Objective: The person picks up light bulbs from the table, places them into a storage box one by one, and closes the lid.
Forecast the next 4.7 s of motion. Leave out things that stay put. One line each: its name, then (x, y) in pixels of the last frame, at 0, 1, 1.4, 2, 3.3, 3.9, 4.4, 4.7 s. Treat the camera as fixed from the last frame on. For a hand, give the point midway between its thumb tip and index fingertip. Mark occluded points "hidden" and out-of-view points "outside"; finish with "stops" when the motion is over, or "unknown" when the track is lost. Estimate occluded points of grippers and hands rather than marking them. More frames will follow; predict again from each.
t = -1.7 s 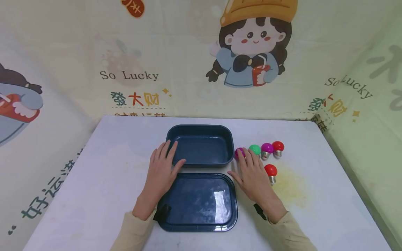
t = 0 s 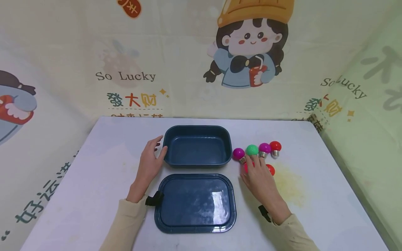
pink light bulb: (246, 168) (246, 168) (247, 167) (246, 165) (235, 152) (229, 148) (224, 146) (220, 145)
right hand: (244, 167) (248, 171) (248, 170) (246, 169) (233, 156) (227, 152) (222, 149) (219, 148)

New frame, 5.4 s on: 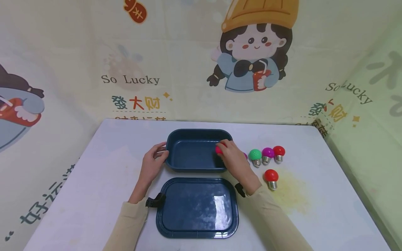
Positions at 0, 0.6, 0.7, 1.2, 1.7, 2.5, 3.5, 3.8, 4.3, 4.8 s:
right hand: (218, 151) (216, 152) (216, 152) (215, 152) (215, 149) (221, 148) (232, 153) (234, 154) (238, 157) (239, 160)

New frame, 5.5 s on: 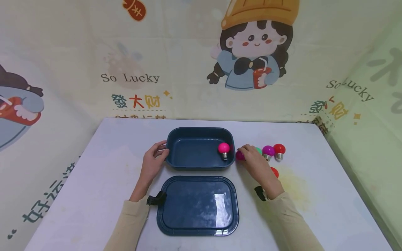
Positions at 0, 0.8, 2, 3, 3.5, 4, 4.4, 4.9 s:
purple light bulb: (240, 155) (241, 151) (233, 142) (219, 144) (216, 145) (214, 145) (212, 146) (211, 147)
right hand: (240, 159) (240, 154) (232, 146) (218, 147) (215, 147) (213, 147) (211, 147) (210, 148)

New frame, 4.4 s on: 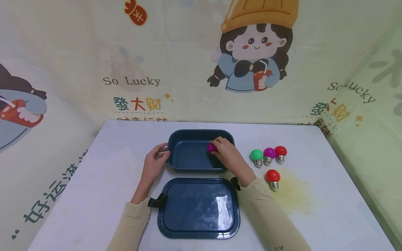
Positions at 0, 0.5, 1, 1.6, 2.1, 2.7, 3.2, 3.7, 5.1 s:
right hand: (211, 149) (210, 150) (209, 150) (209, 149) (210, 148) (218, 151) (228, 152) (235, 153) (250, 154)

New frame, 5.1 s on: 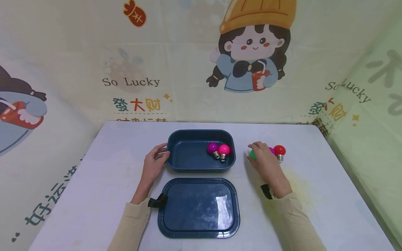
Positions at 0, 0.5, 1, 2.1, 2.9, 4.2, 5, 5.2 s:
green light bulb: (253, 155) (253, 153) (253, 153) (245, 147) (233, 145) (214, 151) (208, 154) (207, 154)
right hand: (249, 154) (252, 156) (253, 157) (244, 150) (232, 148) (213, 155) (206, 156) (205, 156)

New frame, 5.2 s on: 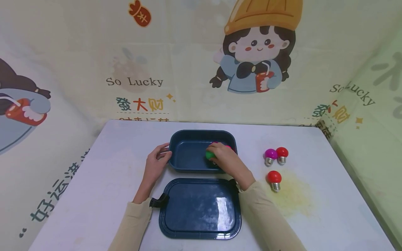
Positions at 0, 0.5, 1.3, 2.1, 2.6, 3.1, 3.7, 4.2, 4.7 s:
right hand: (208, 157) (206, 158) (206, 157) (216, 157) (227, 159) (238, 159) (250, 164) (261, 169) (267, 173)

